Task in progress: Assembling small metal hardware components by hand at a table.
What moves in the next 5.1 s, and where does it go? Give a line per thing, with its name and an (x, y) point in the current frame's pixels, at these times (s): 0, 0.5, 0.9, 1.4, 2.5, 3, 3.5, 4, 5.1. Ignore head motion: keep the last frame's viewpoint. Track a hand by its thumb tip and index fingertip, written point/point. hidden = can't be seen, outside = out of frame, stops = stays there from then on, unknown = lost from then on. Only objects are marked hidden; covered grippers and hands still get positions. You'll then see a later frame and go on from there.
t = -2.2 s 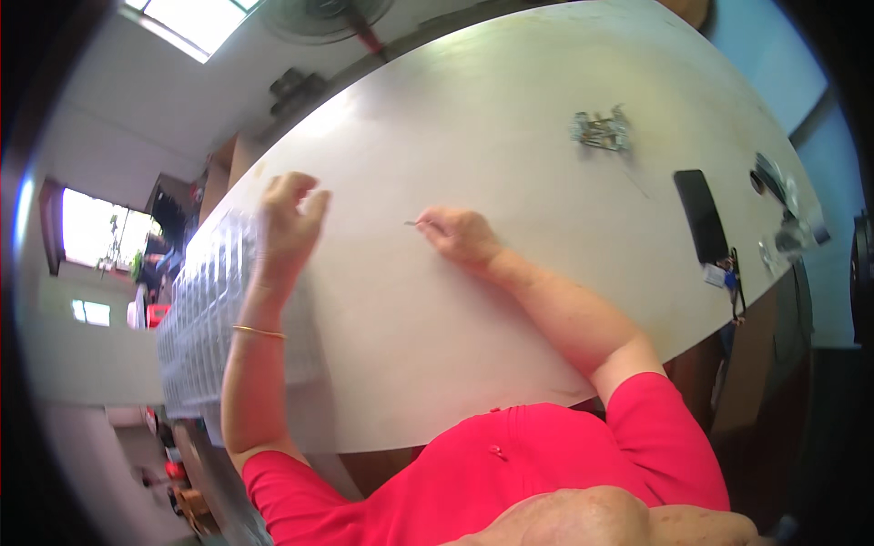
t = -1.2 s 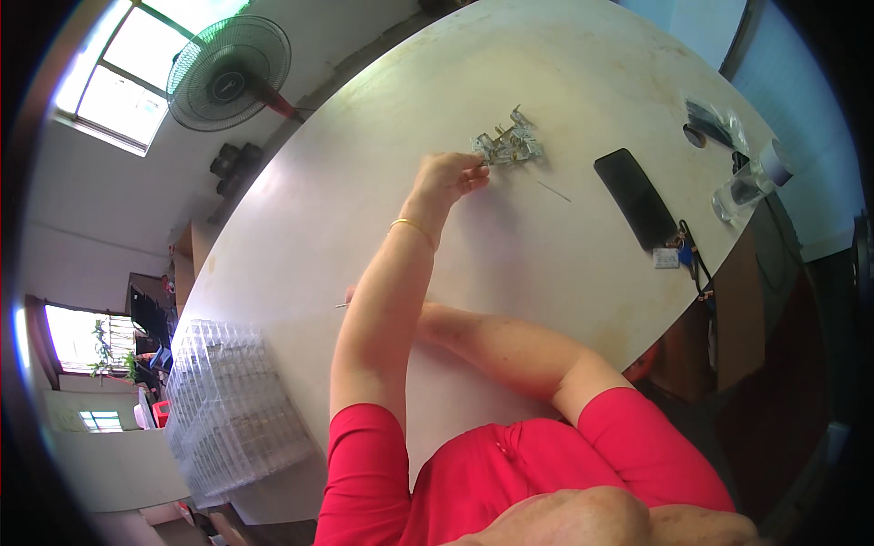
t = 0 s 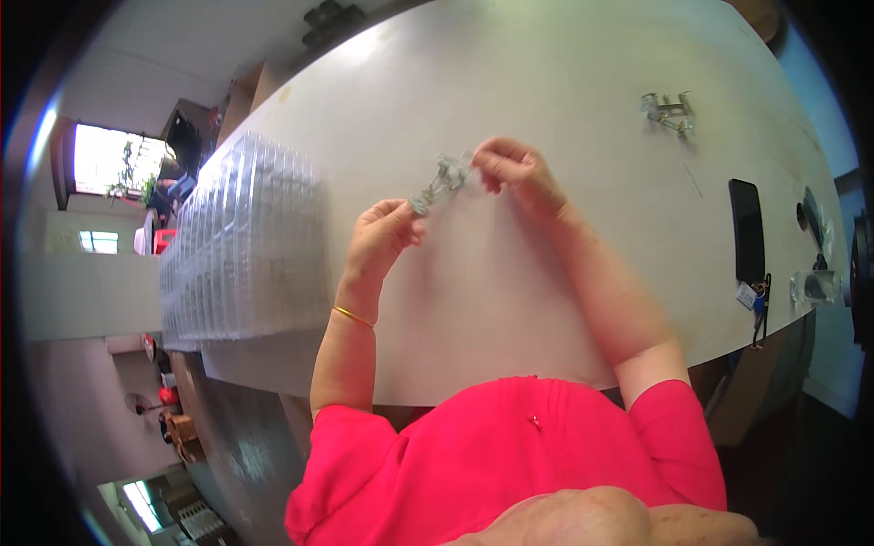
thin metal pin: (468, 165) (463, 173) (469, 175) (498, 135) (419, 157) (429, 155) (426, 152) (436, 139) (431, 154)
bent silver metal bracket: (432, 194) (449, 198) (455, 204) (430, 167) (411, 162) (416, 163) (421, 172) (420, 158) (421, 171)
bent silver metal bracket: (448, 176) (448, 183) (448, 181) (479, 182) (535, 132) stops
left hand: (405, 200)/(409, 203) (443, 192)/(428, 198) (445, 194)/(437, 198) (434, 174)/(429, 183) (416, 172)/(405, 160) (417, 174)/(409, 162) (422, 179)/(417, 164) (423, 170)/(418, 159) (423, 178)/(417, 162)
right hand: (476, 158)/(473, 168) (470, 173)/(471, 174) (474, 173)/(474, 172) (503, 141)/(499, 142) (425, 162)/(425, 162) (435, 162)/(436, 162) (439, 160)/(436, 156) (444, 148)/(445, 148) (448, 158)/(438, 154)

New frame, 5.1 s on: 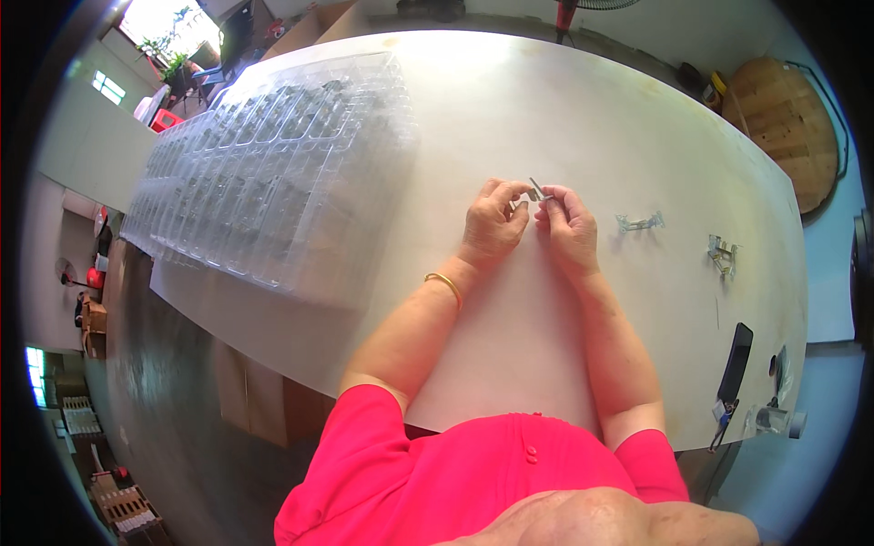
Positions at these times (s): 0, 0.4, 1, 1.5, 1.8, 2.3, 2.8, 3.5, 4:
thin metal pin: (537, 187) (550, 191) (546, 194) (568, 181) (548, 188) (531, 187) stops
bent silver metal bracket: (526, 198) (536, 204) (535, 196) (547, 184) (526, 186) (514, 182) (518, 187) (529, 203) (518, 183)
left hand: (523, 205)/(528, 189) (528, 210)/(536, 196) (533, 201)/(531, 195) (514, 191)/(523, 171) (511, 181)/(518, 171) (511, 185)/(516, 180) (515, 190)/(517, 182) (532, 206)/(533, 198) (509, 183)/(515, 180)
right hand: (551, 200)/(542, 191) (559, 195)/(549, 195) (553, 199)/(552, 195) (574, 186)/(569, 184) (555, 191)/(550, 189) (535, 197)/(535, 192) (538, 198)/(539, 194) stops

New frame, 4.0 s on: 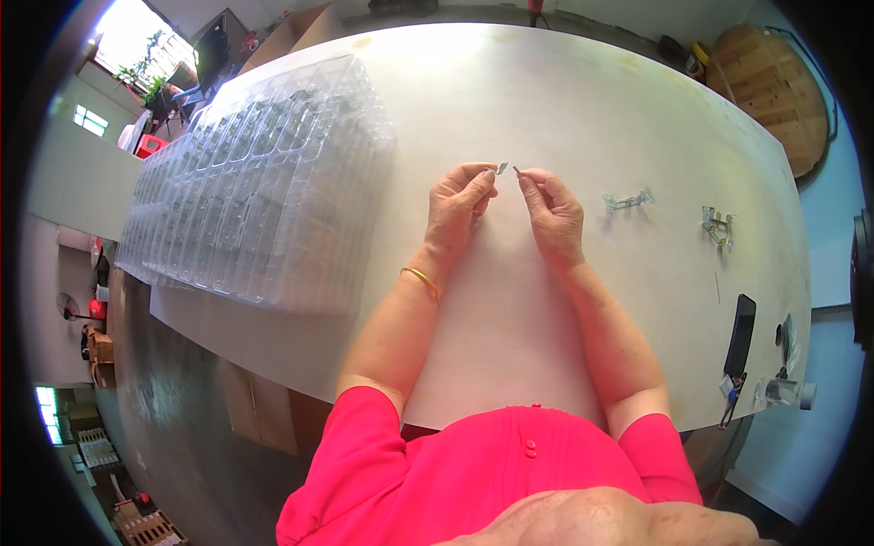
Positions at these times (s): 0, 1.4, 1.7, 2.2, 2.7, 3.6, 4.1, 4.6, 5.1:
thin metal pin: (516, 171) (518, 176) (517, 172) (536, 165) (512, 176) (538, 165) (547, 162) (557, 155) (545, 160)
bent silver metal bracket: (497, 172) (512, 200) (510, 187) (525, 189) (505, 161) (517, 171) (534, 185) (525, 167) (254, 178)
left hand: (488, 173)/(494, 169) (523, 202)/(510, 193) (512, 194)/(498, 182) (512, 202)/(525, 184) (507, 188)/(501, 154) (506, 191)/(507, 166) (525, 199)/(516, 186) (508, 190)/(500, 180) (252, 212)/(244, 207)
right hand: (523, 181)/(521, 177) (527, 180)/(520, 175) (526, 176)/(520, 176) (543, 169)/(535, 168) (524, 186)/(523, 176) (542, 173)/(536, 171) (550, 170)/(544, 167) (561, 167)/(556, 159) (549, 168)/(543, 164)

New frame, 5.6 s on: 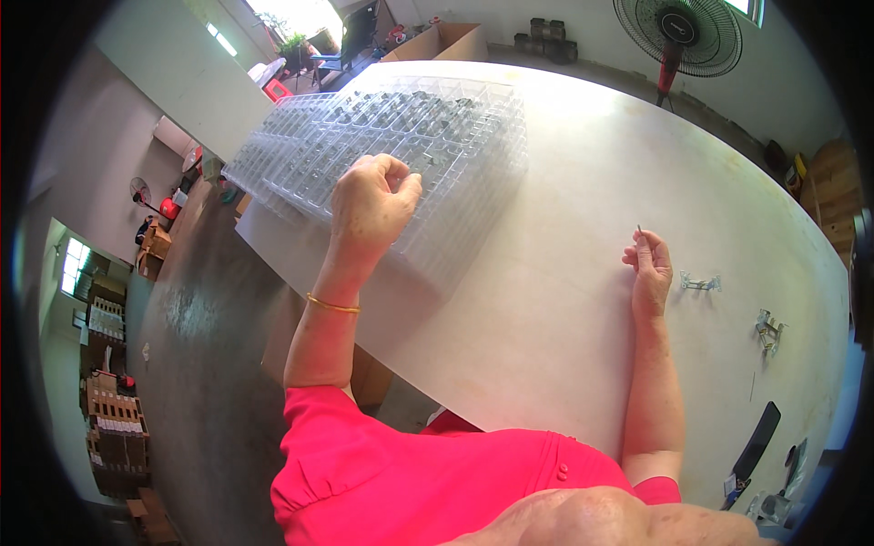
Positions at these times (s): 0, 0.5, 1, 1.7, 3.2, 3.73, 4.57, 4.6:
thin metal pin: (639, 229) (637, 228) (635, 232) (578, 241) (620, 226) (621, 233) (655, 237) (655, 237)
bent silver metal bracket: (699, 284) (699, 284) (699, 284) (699, 284) (607, 222) (605, 228) (625, 253) (624, 251)
left hand: (413, 178)/(403, 179) (429, 180)/(417, 178) (424, 186)/(412, 184) (686, 274)/(683, 263) (603, 231)/(596, 218) (600, 237)/(598, 222) (621, 263)/(627, 250) (621, 260)/(624, 246)
right hand: (642, 237)/(636, 233) (639, 237)/(634, 232) (637, 240)/(633, 234) (583, 254)/(586, 244) (622, 240)/(620, 237) (623, 244)/(621, 239) (648, 248)/(648, 247) (648, 247)/(647, 246)

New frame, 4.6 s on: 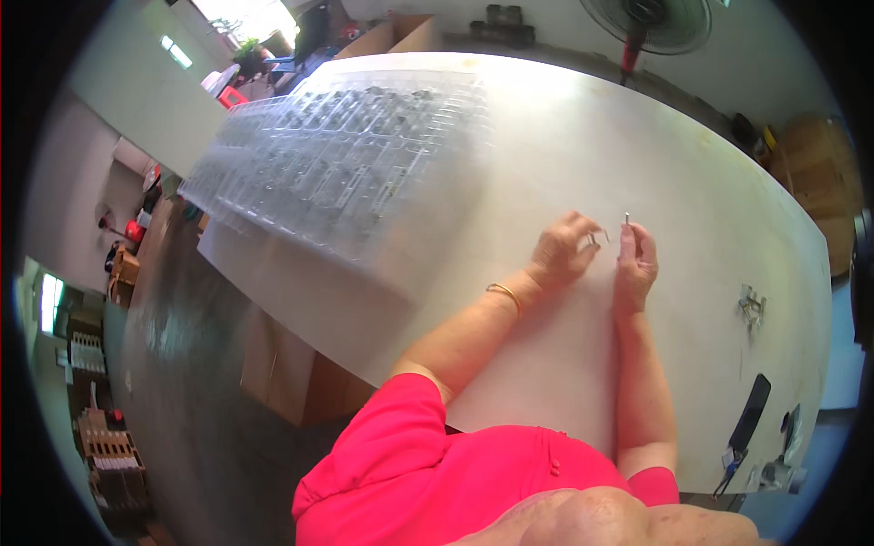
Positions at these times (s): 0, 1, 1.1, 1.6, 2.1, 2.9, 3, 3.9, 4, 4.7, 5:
thin metal pin: (627, 218) (593, 220) (593, 220) (588, 214) (600, 222) (605, 220) (615, 217) (588, 217) stops
bent silver metal bracket: (597, 236) (572, 217) (574, 220) (579, 226) (589, 233) (592, 228) (596, 221) (573, 222) stops
left hand: (593, 245)/(596, 230) (571, 225)/(569, 210) (573, 228)/(572, 211) (570, 234)/(576, 218) (577, 244)/(585, 226) (571, 226)/(575, 214) (560, 215)/(570, 202) (569, 213)/(568, 217) (571, 215)/(568, 219) (571, 222)/(566, 223) (570, 213)/(564, 219)
right hand: (621, 230)/(620, 228) (598, 232)/(599, 229) (599, 232)/(600, 228) (597, 234)/(589, 222) (604, 228)/(594, 227) (606, 228)/(600, 228) (618, 222)/(611, 222) (595, 227)/(590, 229) (594, 228)/(590, 229) stops

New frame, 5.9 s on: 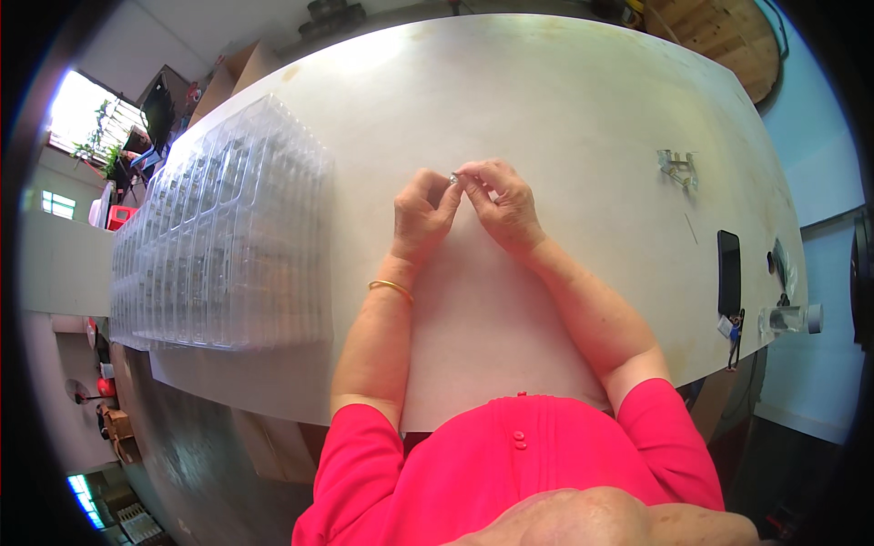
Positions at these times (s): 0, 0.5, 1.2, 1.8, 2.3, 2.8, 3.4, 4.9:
thin metal pin: (456, 175) (461, 161) (455, 166) (460, 177) (465, 162) (486, 144) (458, 173) (475, 151)
bent silver metal bracket: (449, 186) (438, 177) (453, 183) (458, 188) (458, 179) (471, 167) (458, 158) (399, 129)
left hand: (458, 184)/(449, 190) (429, 169)/(433, 180) (449, 181)/(444, 185) (469, 193)/(456, 194) (460, 186)/(449, 182) (458, 191)/(456, 183) (452, 181)/(443, 167) (391, 153)/(388, 162)
right hand: (464, 180)/(462, 175) (469, 168)/(467, 167) (474, 175)/(465, 168) (473, 179)/(462, 173) (471, 166)/(465, 165) (492, 150)/(484, 148) (472, 177)/(468, 171) (483, 161)/(476, 162)

